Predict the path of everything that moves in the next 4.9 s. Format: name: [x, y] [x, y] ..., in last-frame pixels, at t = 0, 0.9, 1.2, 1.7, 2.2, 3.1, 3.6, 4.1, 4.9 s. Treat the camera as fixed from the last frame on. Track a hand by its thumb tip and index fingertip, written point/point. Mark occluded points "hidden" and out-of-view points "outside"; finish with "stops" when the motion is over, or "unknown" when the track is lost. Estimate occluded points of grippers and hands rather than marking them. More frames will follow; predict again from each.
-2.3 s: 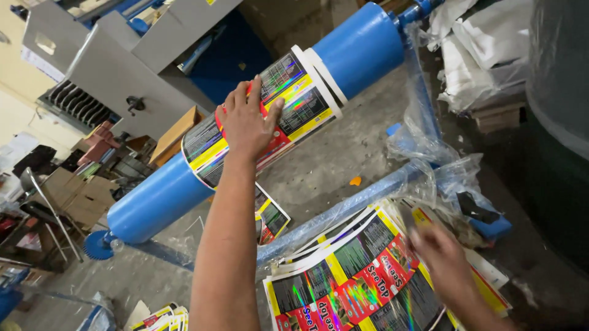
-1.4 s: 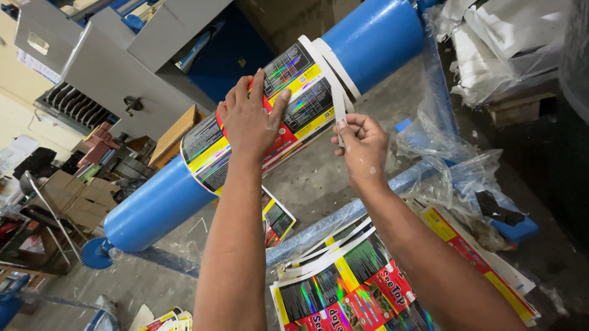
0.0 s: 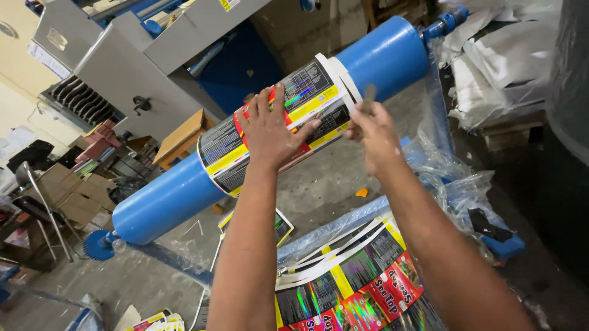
roll of printed label sheets: [279, 126] [275, 135] [275, 131] [283, 144] [266, 143] [272, 117] [269, 128] [270, 143] [256, 154]
blue metal roller: [164, 200] [146, 215] [152, 208] [153, 209] [155, 215] [163, 207] [162, 204] [157, 212] [138, 224]
printed SeeTop label sheet: hidden hidden [271, 138] [293, 164] [299, 187] [346, 235] [359, 266] [347, 298] [320, 299]
printed SeeTop label sheet: hidden hidden hidden hidden hidden hidden [268, 132] [268, 146] [254, 157]
left hand: [319, 123]/[278, 85] [214, 155]/[190, 164] [220, 179]/[231, 176] [252, 227]/[260, 226] [261, 246]/[263, 234] [249, 211]/[253, 202] [261, 222]/[265, 217] [270, 251]/[274, 245] [266, 263]/[264, 261]
right hand: [354, 110]/[356, 107] [339, 103]/[344, 107] [353, 120]/[360, 125] [388, 174]/[403, 185] [432, 257]/[440, 263] outside unknown

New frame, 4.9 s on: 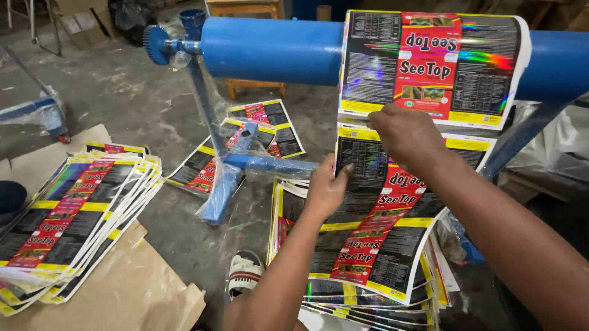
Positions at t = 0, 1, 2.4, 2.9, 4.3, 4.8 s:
roll of printed label sheets: [429, 64] [422, 63] [424, 76] [424, 76] [424, 76] [440, 58]
printed SeeTop label sheet: [387, 219] [375, 217] [384, 217] [332, 203] [354, 243] [354, 243]
printed SeeTop label sheet: [427, 66] [421, 66] [422, 78] [422, 78] [422, 78] [437, 53]
left hand: [352, 165]/[345, 163] [349, 166]/[342, 165] [349, 166]/[344, 165] [247, 224]/[248, 221] [333, 177]/[322, 177] [338, 114]/[338, 116]
right hand: [378, 129]/[373, 122] [398, 137]/[389, 128] [518, 156]/[512, 148] [517, 226]/[519, 226] [395, 295]/[397, 288] [438, 247]/[435, 240]

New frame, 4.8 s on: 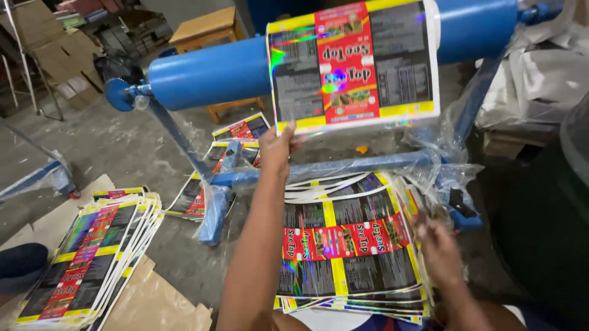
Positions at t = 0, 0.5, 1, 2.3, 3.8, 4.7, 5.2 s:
roll of printed label sheets: [350, 60] [357, 49] [355, 32] [352, 66] [350, 76] stops
blue metal roller: [210, 75] [212, 74] [213, 79] [205, 96] stops
printed SeeTop label sheet: [348, 55] [359, 101] [366, 159] [352, 226] [346, 231] [344, 238] [343, 239]
printed SeeTop label sheet: hidden hidden hidden [363, 64] [358, 73] [355, 78] [355, 79]
left hand: [294, 125]/[296, 127] [306, 211]/[311, 204] [299, 119]/[308, 117] [322, 195]/[324, 191] [320, 200]/[322, 194] stops
right hand: [421, 231]/[418, 224] [450, 177]/[445, 176] [462, 246]/[455, 244] [329, 135]/[321, 131] [343, 142]/[333, 137] [426, 138]/[414, 127] [429, 135]/[420, 124]

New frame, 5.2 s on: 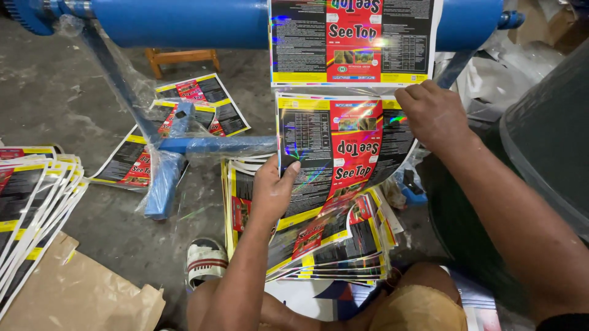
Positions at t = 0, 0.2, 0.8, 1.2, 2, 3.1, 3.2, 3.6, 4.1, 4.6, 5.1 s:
flat metal cutting blade: hidden hidden hidden hidden [339, 226] hidden hidden hidden hidden [368, 88] hidden
roll of printed label sheets: [354, 35] [354, 35] [351, 35] [353, 33] [353, 33] [374, 14] [379, 13] [368, 4] outside outside [376, 6]
blue metal roller: [182, 20] [182, 20] [182, 20] [182, 20] hidden outside outside [190, 0] [191, 1] outside [185, 0]
printed SeeTop label sheet: [336, 202] [336, 203] [336, 202] [340, 198] [312, 215] [250, 216] stops
printed SeeTop label sheet: [354, 37] [354, 36] [351, 37] [353, 35] [353, 35] [373, 31] [376, 53] [353, 88] [361, 139] [375, 189] [367, 199]
left hand: [299, 164]/[300, 157] [298, 164]/[300, 156] [296, 165]/[298, 158] [297, 165]/[297, 159] [268, 263]/[279, 267] [287, 112]/[289, 113] [285, 160]/[291, 149] [288, 68]/[287, 77] [298, 109]/[303, 105] [307, 152]/[313, 146] [307, 169]/[313, 161]
right hand: [410, 109]/[403, 97] [417, 108]/[410, 99] [430, 111]/[424, 101] [447, 111]/[443, 105] [351, 231]/[353, 227] unknown

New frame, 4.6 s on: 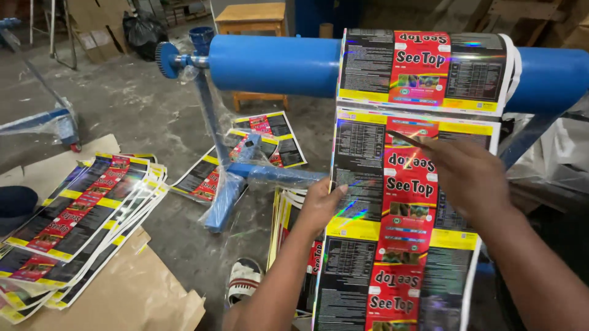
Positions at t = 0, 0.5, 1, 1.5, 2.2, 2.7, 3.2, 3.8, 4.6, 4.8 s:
flat metal cutting blade: [408, 140] hidden hidden hidden hidden [534, 142] [392, 134] [361, 126] [388, 251] [375, 285]
roll of printed label sheets: [423, 70] [420, 75] [418, 76] [413, 77] [414, 84] [416, 83] [419, 73] stops
printed SeeTop label sheet: [405, 230] [395, 238] [391, 231] [388, 230] [389, 233] [385, 232] [371, 230] [364, 232] [323, 228] [333, 253]
left hand: [348, 189]/[354, 184] [346, 203]/[352, 197] [345, 206]/[351, 202] [344, 206]/[351, 202] [345, 206]/[352, 203] [343, 204]/[350, 199] [341, 201]/[345, 197] [343, 201]/[345, 197] [312, 278]/[316, 280] [319, 297]/[321, 303]
right hand: [431, 159]/[428, 146] [390, 126]/[376, 118] [393, 130]/[380, 120] [427, 144]/[419, 134] [490, 153]/[481, 140] [553, 157]/[552, 150] [413, 138]/[407, 140] [374, 127]/[369, 129] [402, 267]/[400, 267] [389, 298]/[392, 296]

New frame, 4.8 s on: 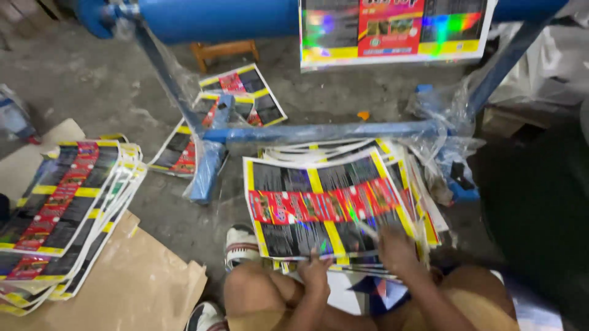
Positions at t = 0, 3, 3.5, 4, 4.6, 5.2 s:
flat metal cutting blade: [365, 228] hidden hidden [540, 125] hidden hidden
roll of printed label sheets: [392, 28] outside outside outside outside outside
blue metal roller: [221, 17] outside outside outside outside outside
printed SeeTop label sheet: [322, 206] [287, 201] stops
left hand: [315, 248]/[318, 252] [310, 61]/[303, 62] [322, 131]/[330, 123] [342, 101]/[346, 95] [337, 123]/[346, 117] [335, 129]/[343, 121]

